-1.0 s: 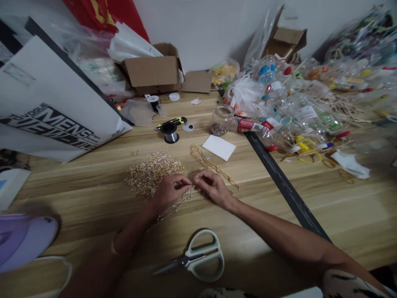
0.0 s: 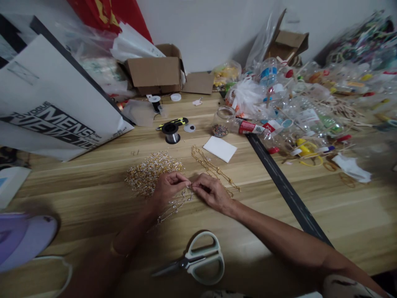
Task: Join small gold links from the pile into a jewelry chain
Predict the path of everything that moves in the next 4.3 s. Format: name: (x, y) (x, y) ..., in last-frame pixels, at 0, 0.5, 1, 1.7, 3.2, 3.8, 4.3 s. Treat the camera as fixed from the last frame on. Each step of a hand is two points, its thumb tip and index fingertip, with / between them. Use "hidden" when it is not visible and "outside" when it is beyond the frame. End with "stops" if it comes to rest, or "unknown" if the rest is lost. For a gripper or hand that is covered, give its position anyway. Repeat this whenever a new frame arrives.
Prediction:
beaded gold and silver link chain: (179, 202) (179, 202) (179, 201) (180, 202) (176, 204) (173, 207) (171, 208)
left hand: (191, 184)/(188, 184) (191, 185)/(189, 185) (192, 186)/(189, 185) (192, 184)/(191, 184) (188, 179)/(183, 179) (191, 185)/(188, 185) (191, 192)/(185, 184)
right hand: (194, 188)/(192, 191) (194, 189)/(192, 192) (196, 181)/(195, 183) (192, 186)/(192, 186) (195, 183)/(198, 186) (192, 180)/(196, 182) (187, 187)/(187, 186)

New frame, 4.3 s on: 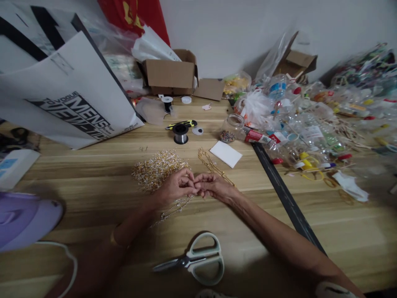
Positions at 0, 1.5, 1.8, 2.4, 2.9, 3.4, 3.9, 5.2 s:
left hand: (199, 192)/(193, 183) (200, 194)/(191, 182) (199, 196)/(190, 184) (200, 194)/(194, 184) (199, 191)/(195, 186) (197, 184)/(194, 186) stops

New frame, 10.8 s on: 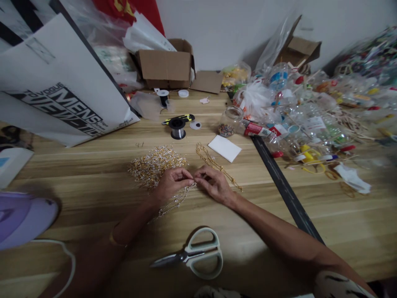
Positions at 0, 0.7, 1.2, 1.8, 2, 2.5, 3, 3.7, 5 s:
left hand: (196, 183)/(193, 181) (198, 185)/(195, 183) (194, 178)/(191, 179) (193, 177)/(191, 178) stops

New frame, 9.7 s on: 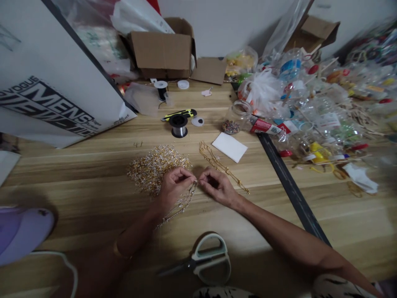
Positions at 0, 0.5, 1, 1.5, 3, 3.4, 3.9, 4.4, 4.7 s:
left hand: (196, 179)/(192, 179) (196, 179)/(192, 179) (198, 181)/(195, 181) (199, 182)/(195, 182) (197, 177)/(193, 178) (200, 180)/(196, 182) (200, 180)/(196, 181) (202, 180)/(201, 183) (202, 181)/(201, 182)

